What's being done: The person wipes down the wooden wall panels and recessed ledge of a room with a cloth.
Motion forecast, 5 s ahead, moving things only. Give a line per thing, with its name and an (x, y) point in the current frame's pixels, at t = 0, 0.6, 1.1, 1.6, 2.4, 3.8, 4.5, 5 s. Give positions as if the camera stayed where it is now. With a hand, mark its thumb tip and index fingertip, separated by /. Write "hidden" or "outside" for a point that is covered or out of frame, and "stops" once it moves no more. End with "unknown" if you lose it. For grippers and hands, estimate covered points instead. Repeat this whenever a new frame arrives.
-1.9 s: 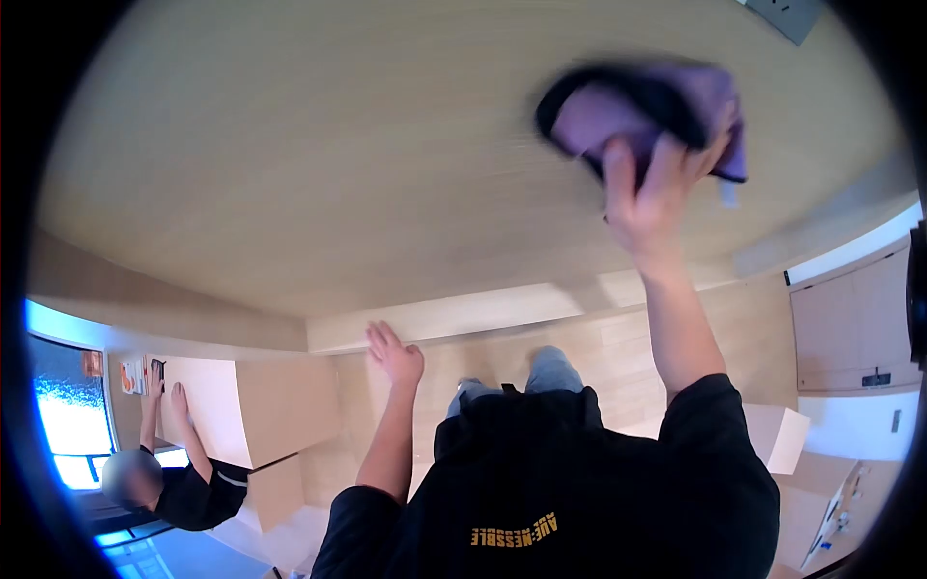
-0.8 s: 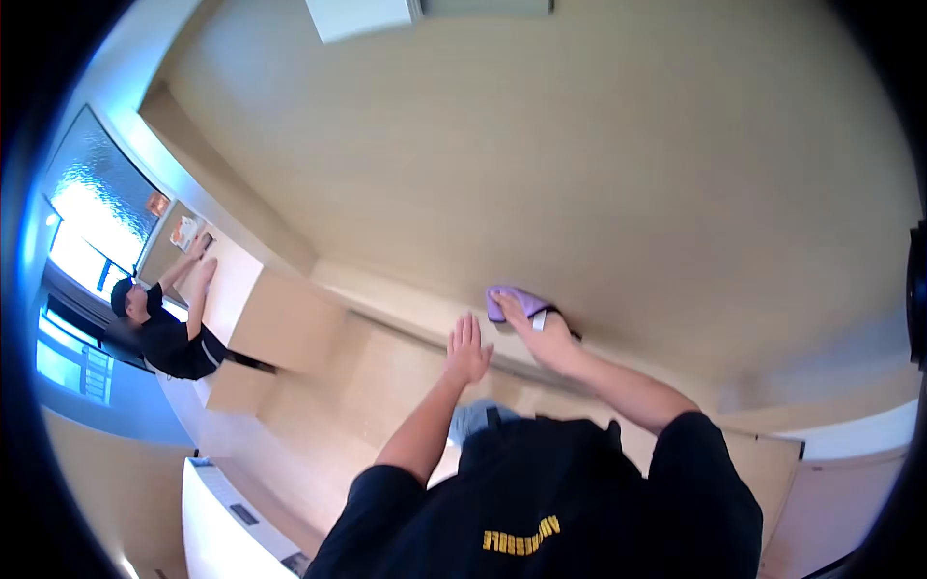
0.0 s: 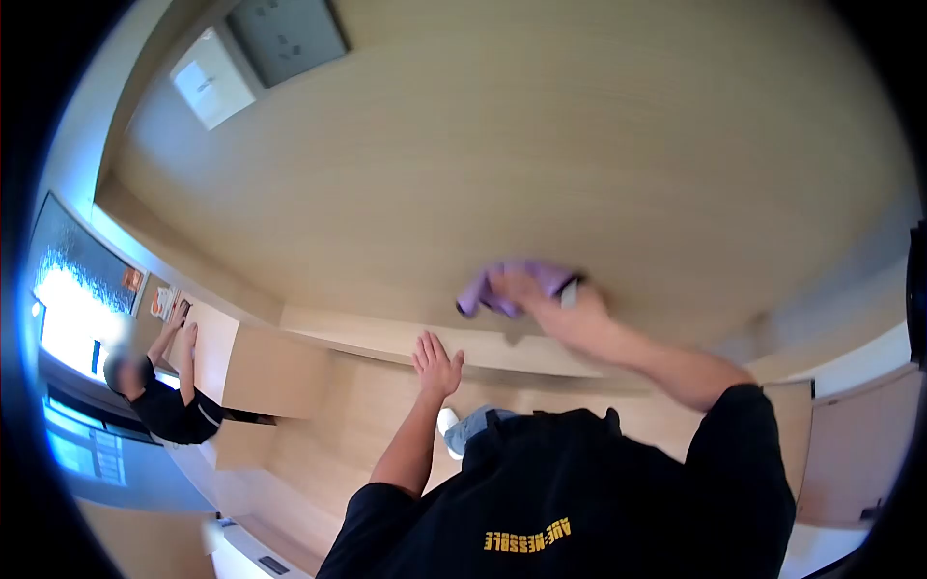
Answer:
purple cloth with black trim: (519, 288) (707, 321) (634, 343) (504, 336) (730, 334) (709, 292) (629, 259) (668, 289)
left hand: (462, 352)/(430, 333) (474, 352)/(430, 334) (476, 351)/(434, 334) (464, 371)/(436, 338) (470, 390)/(440, 342) (450, 402)/(446, 344) (452, 397)/(447, 343) (467, 387)/(444, 341)
right hand: (528, 284)/(513, 264) (692, 306)/(707, 295) (641, 328)/(626, 318) (491, 321)/(484, 326) (728, 317)/(728, 322) (665, 297)/(674, 291) (574, 278)/(583, 266) (609, 273)/(626, 260)

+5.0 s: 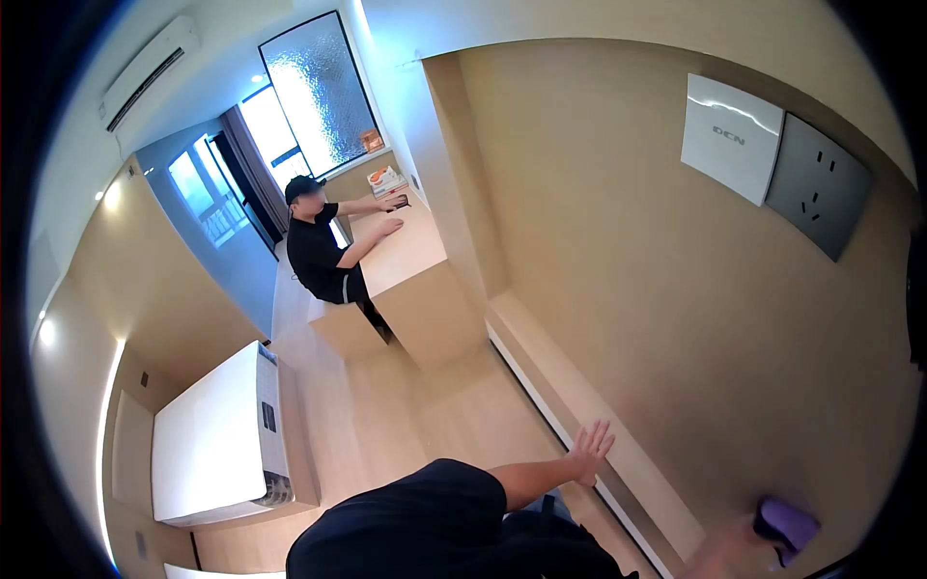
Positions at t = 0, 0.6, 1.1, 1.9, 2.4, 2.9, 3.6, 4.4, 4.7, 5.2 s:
purple cloth with black trim: (785, 528) (784, 542) hidden (811, 447) hidden hidden (892, 349) hidden (844, 378) (729, 505)
left hand: (592, 481)/(612, 434) (604, 467)/(621, 416) (597, 461)/(614, 415) (585, 468)/(609, 426) (590, 473)/(610, 427) (599, 471)/(619, 424) (593, 468)/(616, 426) (613, 469)/(629, 421) (613, 466)/(634, 422) (614, 466)/(638, 424)
right hand: (766, 486)/(782, 485) (778, 527)/(797, 544) unknown

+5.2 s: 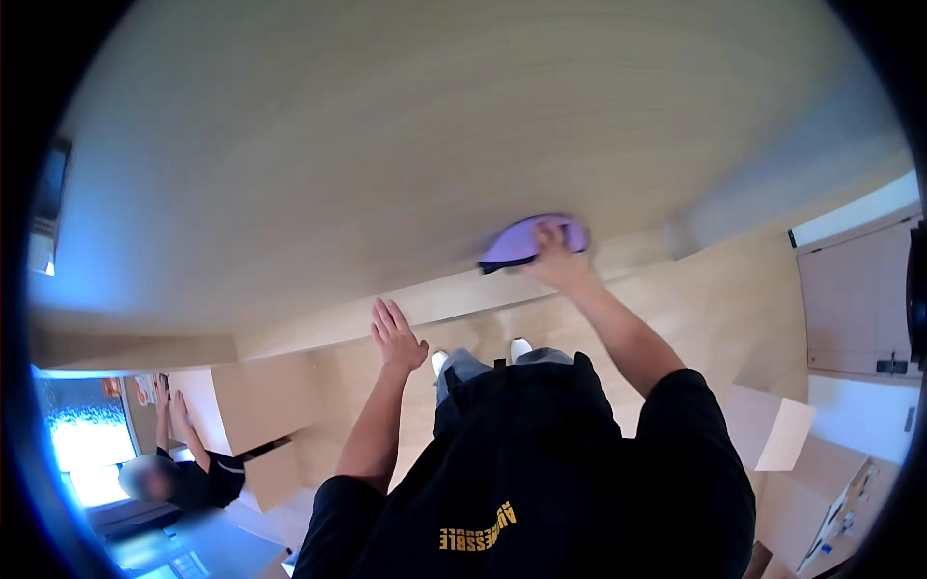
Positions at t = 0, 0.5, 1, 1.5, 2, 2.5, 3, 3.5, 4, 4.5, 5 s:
purple cloth with black trim: (536, 240) (808, 111) (617, 228) (517, 268) (533, 448) (588, 492) (678, 263) (694, 217) (851, 108) hidden (683, 217)
left hand: (424, 342)/(387, 303) (421, 343)/(385, 303) (419, 343)/(383, 303) (452, 328)/(460, 320) (495, 451)/(502, 427) (570, 504)/(570, 483) (672, 270)/(663, 251) (708, 210)/(681, 200) (854, 129)/(849, 79) unknown
right hand: (517, 272)/(530, 219) (766, 94)/(787, 85) (634, 224)/(626, 212) (568, 234)/(517, 234) (510, 423)/(504, 443) (610, 437)/(601, 438) (868, 239)/(866, 223) (880, 160)/(876, 144) (877, 161)/(875, 153) (887, 150)/(872, 132) (883, 147)/(868, 128)

